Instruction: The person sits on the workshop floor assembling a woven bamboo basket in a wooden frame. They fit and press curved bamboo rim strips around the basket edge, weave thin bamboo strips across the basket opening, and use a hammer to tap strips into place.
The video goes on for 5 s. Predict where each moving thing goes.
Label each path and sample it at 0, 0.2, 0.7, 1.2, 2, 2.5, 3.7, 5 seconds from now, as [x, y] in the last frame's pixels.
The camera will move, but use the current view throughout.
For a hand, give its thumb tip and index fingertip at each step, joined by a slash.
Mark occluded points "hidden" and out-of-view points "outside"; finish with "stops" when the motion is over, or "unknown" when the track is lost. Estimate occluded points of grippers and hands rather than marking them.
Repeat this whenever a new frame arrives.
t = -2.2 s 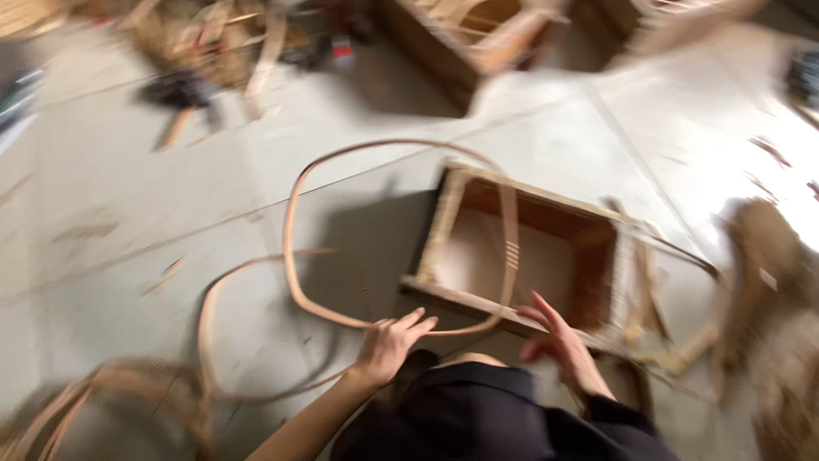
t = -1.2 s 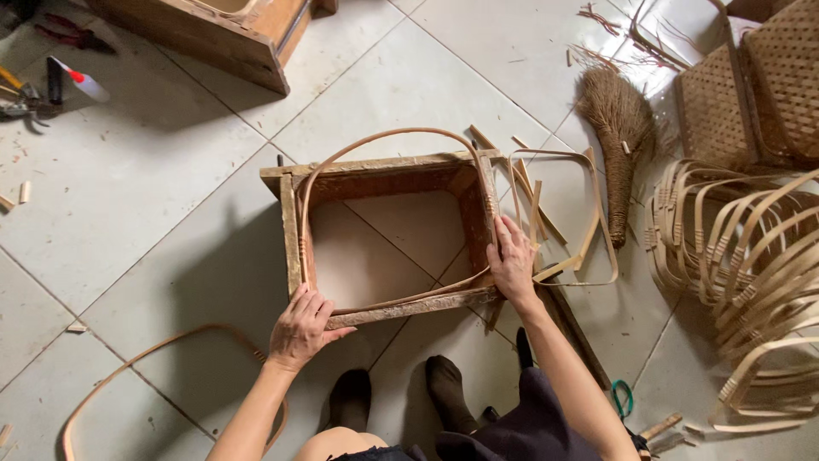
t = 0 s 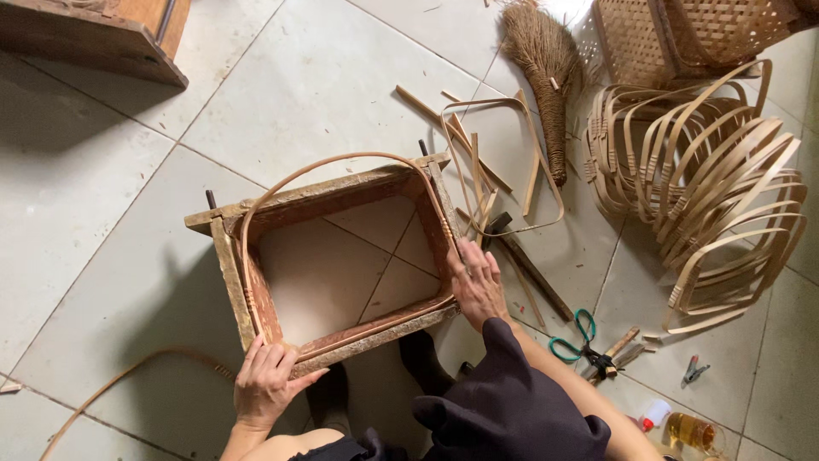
bamboo rim hoop: [349, 254] [347, 253] [347, 256] [343, 258] [351, 267] stops
left hand: [321, 371]/[294, 352] [319, 369]/[293, 350] [318, 368]/[290, 351] [317, 370]/[287, 355] [240, 242]/[217, 253] [323, 219]/[324, 204] [347, 221]/[333, 219] [359, 202]/[336, 179]
right hand: [457, 284]/[454, 258] [453, 316]/[451, 286] [455, 313]/[447, 290] [337, 169]/[316, 154] [361, 212]/[334, 203] [353, 210]/[339, 192] [453, 325]/[444, 293] [347, 339]/[345, 327]

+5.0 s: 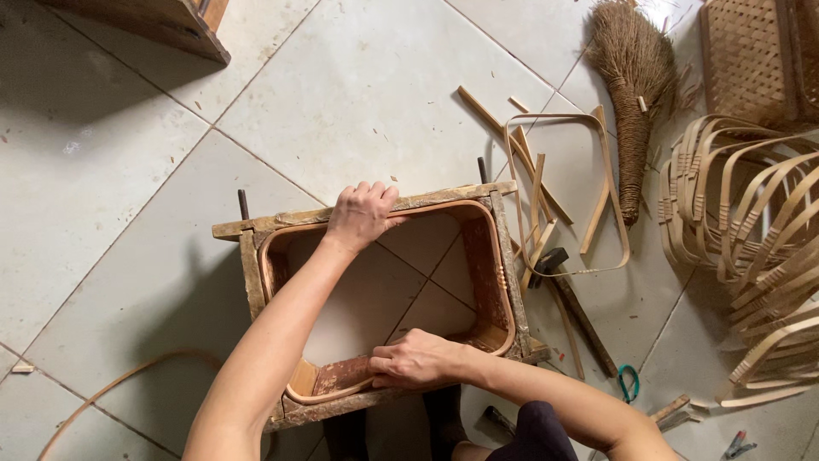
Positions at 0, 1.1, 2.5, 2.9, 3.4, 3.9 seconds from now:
bamboo rim hoop: [386, 301] [381, 309] [384, 272] [378, 294] stops
bamboo rim hoop: [147, 416] [147, 416] [147, 416] [147, 416] [96, 370] [325, 288]
wooden box frame: [384, 303] [384, 303] [393, 282] [377, 308] stops
left hand: [407, 223]/[385, 195] [284, 330]/[260, 296] [259, 298]/[260, 274] [262, 451]/[236, 432] [252, 444]/[252, 426] [380, 392]/[380, 380]
right hand: [376, 385]/[375, 368] [494, 285]/[488, 265] [518, 257]/[517, 244] [556, 282]/[576, 263] [478, 325]/[470, 295] [466, 335]/[475, 299]

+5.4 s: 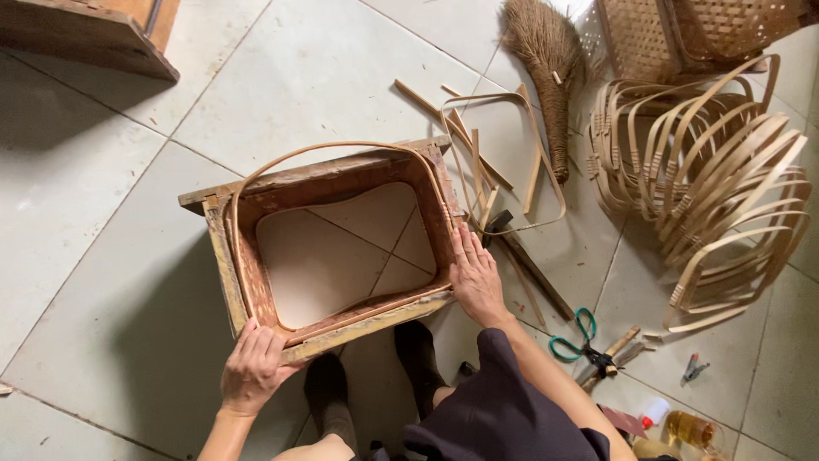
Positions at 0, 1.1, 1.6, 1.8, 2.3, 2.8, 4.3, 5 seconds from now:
bamboo rim hoop: [343, 241] [347, 246] [348, 267] [344, 271] [345, 276] [347, 277] [342, 281] [337, 287]
left hand: [308, 361]/[282, 336] [301, 369]/[282, 344] [311, 385]/[281, 362] [310, 393]/[279, 372] [314, 388]/[282, 368] [252, 288]/[226, 285] [338, 223]/[327, 217] [332, 230]/[326, 227]
right hand: [453, 267]/[458, 230] [458, 312]/[455, 293] [461, 324]/[469, 316] [457, 331]/[466, 321] [396, 216]/[369, 201] [338, 208]/[311, 195] [435, 214]/[433, 171] [467, 245]/[452, 213]

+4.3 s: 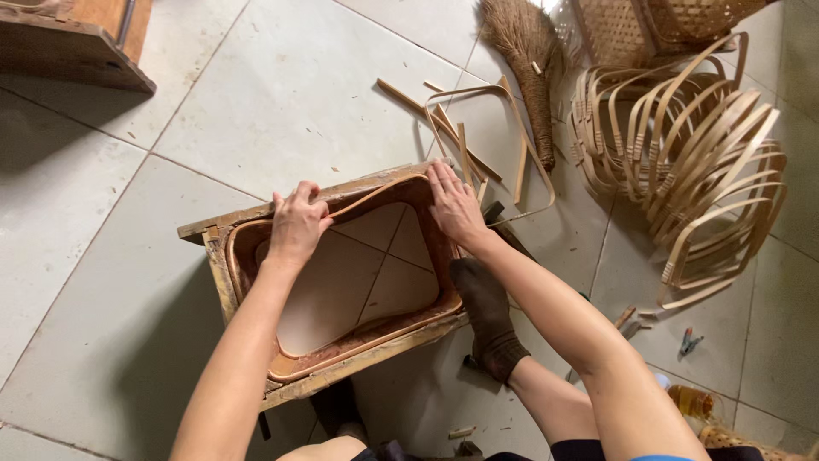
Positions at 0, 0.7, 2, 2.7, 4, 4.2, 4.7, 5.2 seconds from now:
left hand: [337, 217]/[326, 212] [333, 224]/[326, 221] [359, 212]/[326, 197] [347, 217]/[318, 197] [349, 215]/[319, 191] [374, 286]/[357, 248] [381, 345]/[378, 339] [382, 375]/[380, 340]
right hand: [432, 202]/[428, 159] [468, 229]/[450, 198] [358, 351]/[364, 337] [524, 358]/[506, 343] [455, 367]/[447, 359] [515, 350]/[504, 335] [465, 317]/[453, 314] [460, 315]/[461, 317]

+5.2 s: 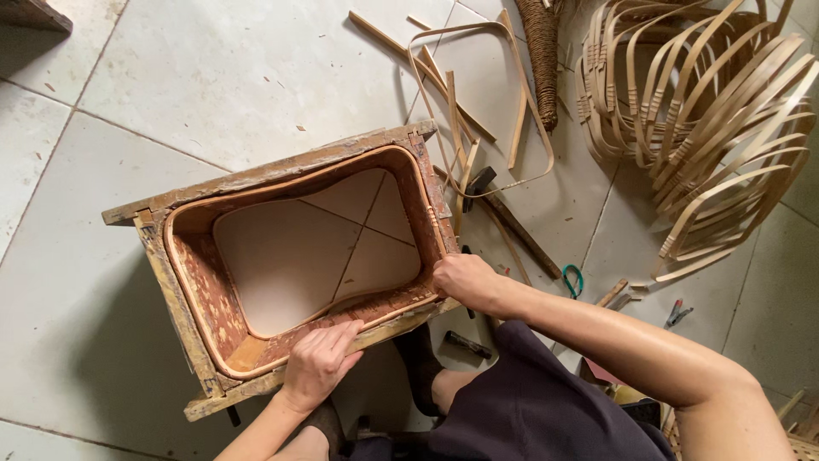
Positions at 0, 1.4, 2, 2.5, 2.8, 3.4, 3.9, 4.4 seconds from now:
bamboo rim hoop: [305, 261] [321, 259] [320, 259] [311, 233] stops
left hand: [361, 354]/[358, 319] [179, 221]/[168, 208] [178, 222]/[172, 208] [151, 306]/[121, 292] outside outside outside outside
right hand: [446, 288]/[447, 291] [319, 182]/[303, 171] [287, 180]/[283, 166] [387, 195]/[379, 174] [401, 175]/[393, 166] [378, 207]/[373, 197] [408, 232]/[397, 218] [466, 227]/[444, 194]

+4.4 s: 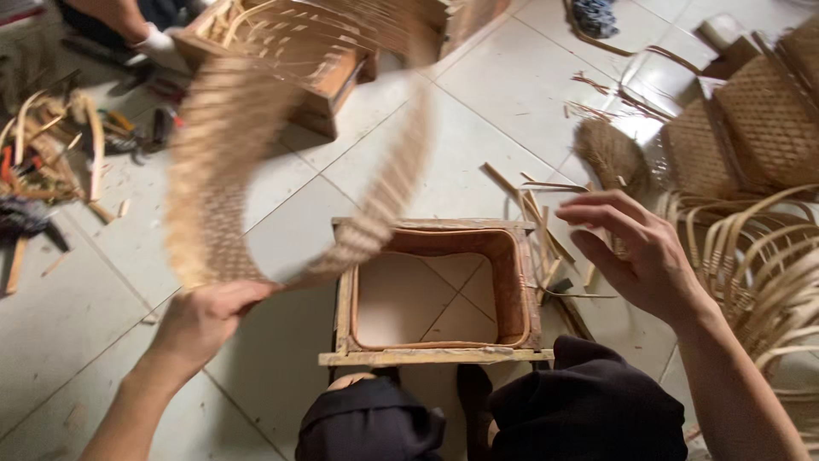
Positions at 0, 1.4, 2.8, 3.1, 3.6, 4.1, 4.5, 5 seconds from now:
woven bamboo band: [301, 147] [443, 264] [454, 261] [458, 277] [444, 288] [443, 286] [445, 283] [436, 287]
left hand: [255, 307]/[268, 289] [410, 257]/[412, 230] [362, 253]/[359, 228] [375, 269]/[364, 253] [378, 264]/[354, 279] [404, 289]/[394, 265] [410, 290]/[421, 279] [419, 306]/[426, 296]
right hand: [567, 241]/[559, 221] [456, 252]/[450, 253] [493, 279]/[474, 260] [474, 276]/[459, 274] [434, 289]/[434, 287] [427, 290]/[426, 285] [438, 295]/[436, 281] [511, 312]/[515, 291]

